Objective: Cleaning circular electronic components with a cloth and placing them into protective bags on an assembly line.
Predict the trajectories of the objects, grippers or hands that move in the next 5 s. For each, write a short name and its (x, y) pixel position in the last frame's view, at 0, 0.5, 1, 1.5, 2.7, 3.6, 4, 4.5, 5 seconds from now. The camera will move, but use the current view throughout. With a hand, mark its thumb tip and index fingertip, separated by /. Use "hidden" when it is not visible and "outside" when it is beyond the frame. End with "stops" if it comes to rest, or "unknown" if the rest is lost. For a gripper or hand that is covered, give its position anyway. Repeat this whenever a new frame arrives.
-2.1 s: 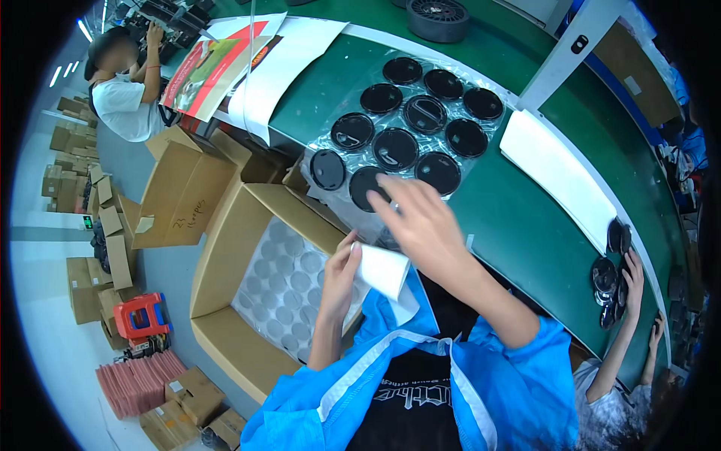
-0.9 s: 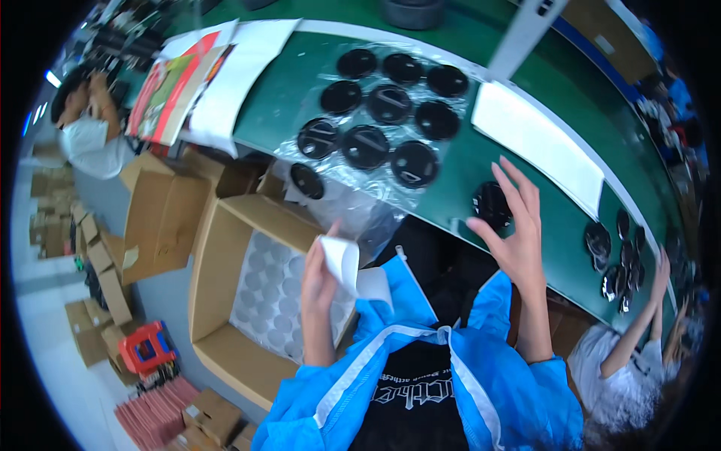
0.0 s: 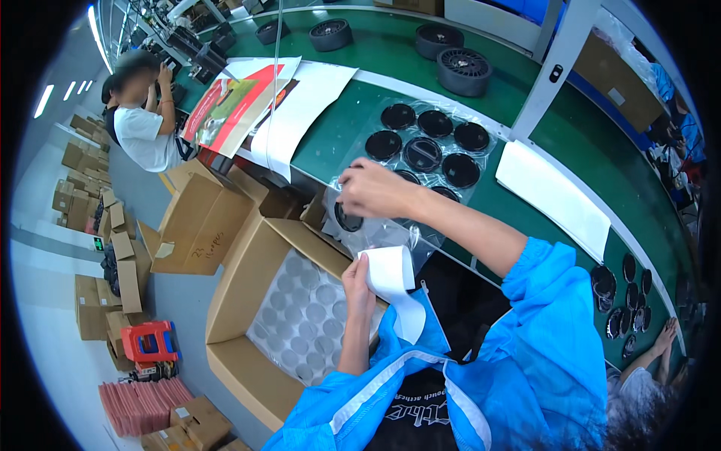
glossy black disc: (348, 216) (345, 168) (342, 116) (544, 264) (547, 258) stops
white film backing sheet: (394, 284) (396, 283) (403, 271) (401, 317) (531, 280) (504, 305) (506, 297) (491, 316) (488, 317)
left hand: (363, 256)/(372, 248) (360, 255)/(370, 250) (366, 242)/(376, 239) (363, 292)/(372, 294) (516, 271)/(519, 257) (500, 305)/(504, 302) (493, 286)/(493, 286) (487, 313)/(474, 312) (489, 311)/(475, 312)
right hand: (354, 214)/(356, 201) (347, 227)/(352, 217) (349, 104)/(355, 110) (543, 248)/(545, 245) (564, 283)/(596, 246) (514, 319)/(521, 299) (525, 320)/(531, 309) (552, 265)/(550, 264) (549, 265)/(548, 265)

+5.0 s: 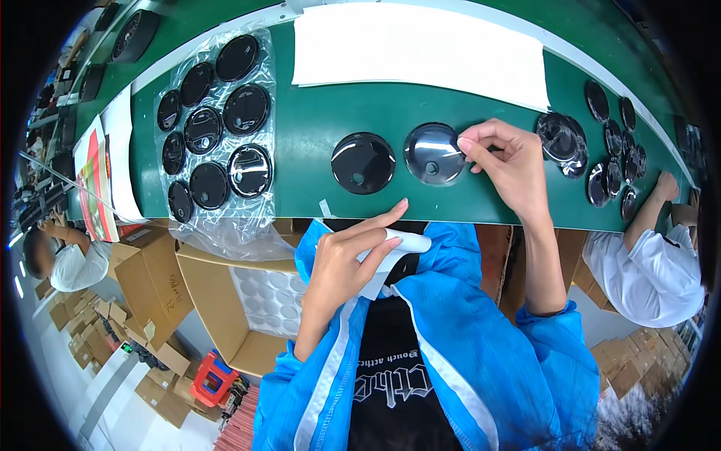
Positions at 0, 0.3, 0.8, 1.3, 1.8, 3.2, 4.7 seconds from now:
white film backing sheet: (399, 248) (396, 255) (388, 260) (370, 268) (372, 246) (349, 248) hidden
left hand: (395, 242)/(380, 247) (386, 236)/(384, 237) (366, 257)/(370, 238) (353, 251)/(363, 246) (363, 240)/(343, 251) (324, 249)/(330, 245) (306, 228)/(286, 208)
right hand: (460, 142)/(460, 140) (471, 186)/(484, 144) (432, 260)/(449, 211) (398, 269)/(385, 263) (400, 152)/(399, 146) (438, 177)/(428, 130) (273, 195)/(257, 174)

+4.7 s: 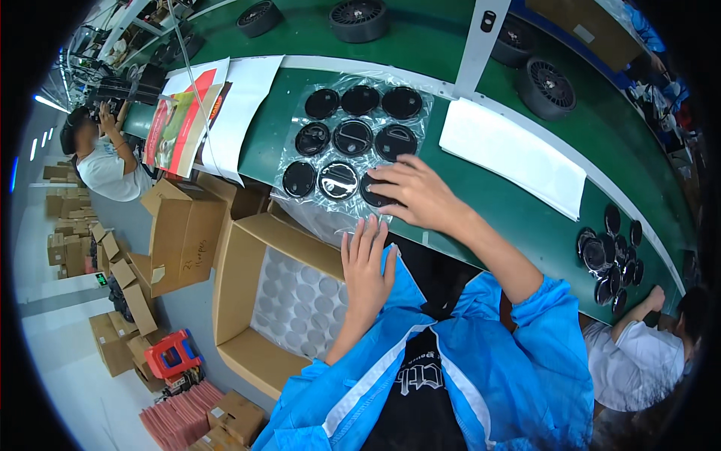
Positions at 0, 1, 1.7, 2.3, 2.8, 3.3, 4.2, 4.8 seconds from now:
glossy black disc: (379, 187) (472, 223) stops
glossy black disc: (338, 180) (338, 180) (436, 137) (518, 232) stops
white film backing sheet: hidden hidden hidden (514, 156) (519, 158) (452, 248) (475, 259) (473, 273)
left hand: (391, 251)/(385, 228) (387, 240)/(379, 219) (382, 241)/(372, 218) (483, 248)/(491, 222) (508, 254)/(523, 215) (436, 245)/(438, 239) (472, 254)/(473, 255) (463, 255)/(461, 263)
right hand: (382, 214)/(376, 193) (466, 246)/(472, 208) (436, 122)/(433, 117) (523, 173)/(525, 161) (517, 182)/(518, 173) (527, 225)/(542, 206) (491, 272)/(488, 255) (490, 296)/(488, 286)

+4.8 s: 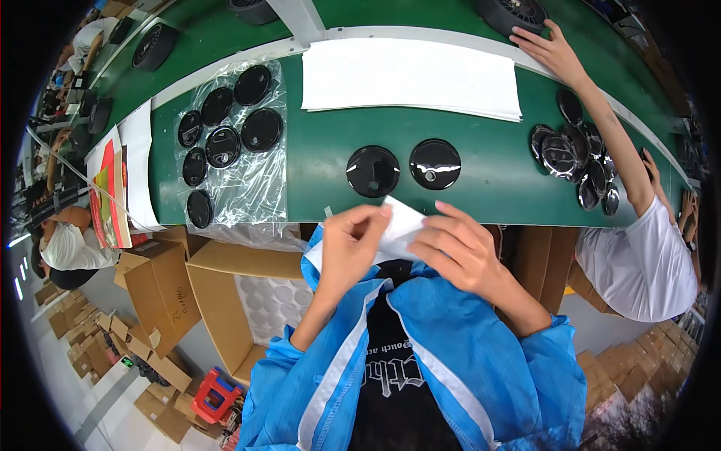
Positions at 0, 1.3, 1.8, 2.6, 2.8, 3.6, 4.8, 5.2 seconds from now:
glossy black disc: (435, 163) (435, 163) (435, 163) (435, 163) (435, 163) (435, 163) (375, 162) hidden
white film backing sheet: (399, 231) (407, 258) (410, 226) (356, 243) (376, 262) (376, 264) (368, 253) (307, 284)
clear round protective film: hidden hidden hidden (374, 274) (392, 178) (379, 170) hidden hidden
left hand: (384, 212)/(388, 221) (398, 228)/(397, 220) (383, 232)/(382, 232) (325, 229)/(331, 228) (353, 236)/(354, 234) (363, 240)/(358, 236) (333, 251)/(335, 249) (287, 261)/(284, 260)
right hand: (428, 252)/(417, 244) (464, 161)/(465, 142) (438, 234)/(427, 215) (403, 279)/(395, 267) (413, 162)/(412, 160) (393, 153)/(394, 151) (384, 188)/(354, 151) (500, 138)/(510, 108)

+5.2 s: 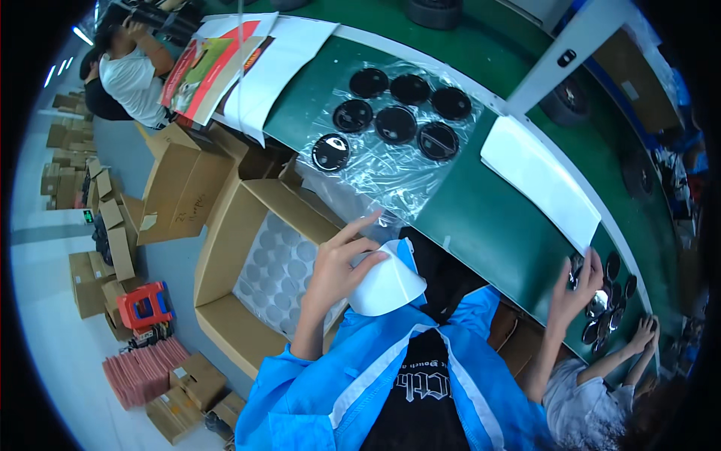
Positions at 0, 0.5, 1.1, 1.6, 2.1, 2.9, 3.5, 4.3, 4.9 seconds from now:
glossy black disc: (330, 152) (394, 178) (467, 213) (478, 222) stops
glossy black disc: (437, 140) (437, 140) (437, 140) (437, 140) (466, 83) (519, 247) (528, 244) stops
white film backing sheet: (386, 282) (384, 274) (395, 272) (418, 272) (405, 271) (423, 273) (489, 249) (466, 289) (453, 294)
left hand: (383, 252)/(377, 249) (394, 241)/(384, 242) (383, 261)/(377, 259) (417, 263)/(408, 257) (411, 256)/(400, 254) (402, 258)/(398, 258) (465, 276)/(464, 262) (460, 267)/(462, 267) (460, 285)/(458, 276)
right hand: (568, 262)/(587, 248) (334, 145)/(329, 137) (466, 209)/(460, 192) (467, 229)/(483, 182) (462, 96)/(463, 86) (500, 264)/(525, 224) (552, 279)/(605, 252) (485, 297)/(491, 286) (528, 247)/(527, 245)

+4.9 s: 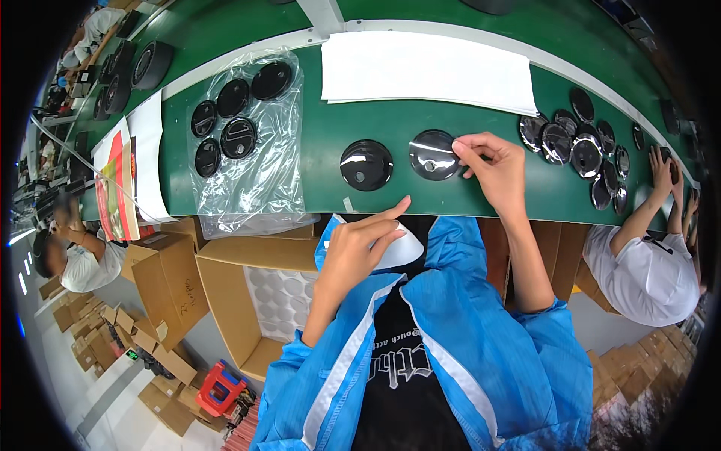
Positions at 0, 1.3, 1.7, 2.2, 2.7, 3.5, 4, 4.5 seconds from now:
glossy black disc: (434, 154) (434, 154) (434, 154) (434, 154) (434, 154) (434, 154) (434, 154) (359, 153)
white film backing sheet: (400, 246) (406, 230) (394, 248) (385, 243) (391, 241) (396, 247) (398, 247) (396, 256)
clear round protective film: hidden hidden hidden hidden (393, 208) (369, 165) (365, 166) hidden
left hand: (402, 233)/(395, 224) (379, 206)/(384, 208) (371, 247)/(374, 238) (386, 244)/(390, 237) (364, 223)/(366, 222) (385, 234)/(374, 237) (385, 233)/(371, 241) (374, 244)/(375, 247)
right hand: (456, 146)/(455, 144) (421, 250)/(441, 185) (428, 249)/(425, 211) (414, 244)/(402, 227) (419, 200)/(415, 190) (392, 154)/(391, 149) (418, 161)/(420, 128) (372, 185)/(352, 144)

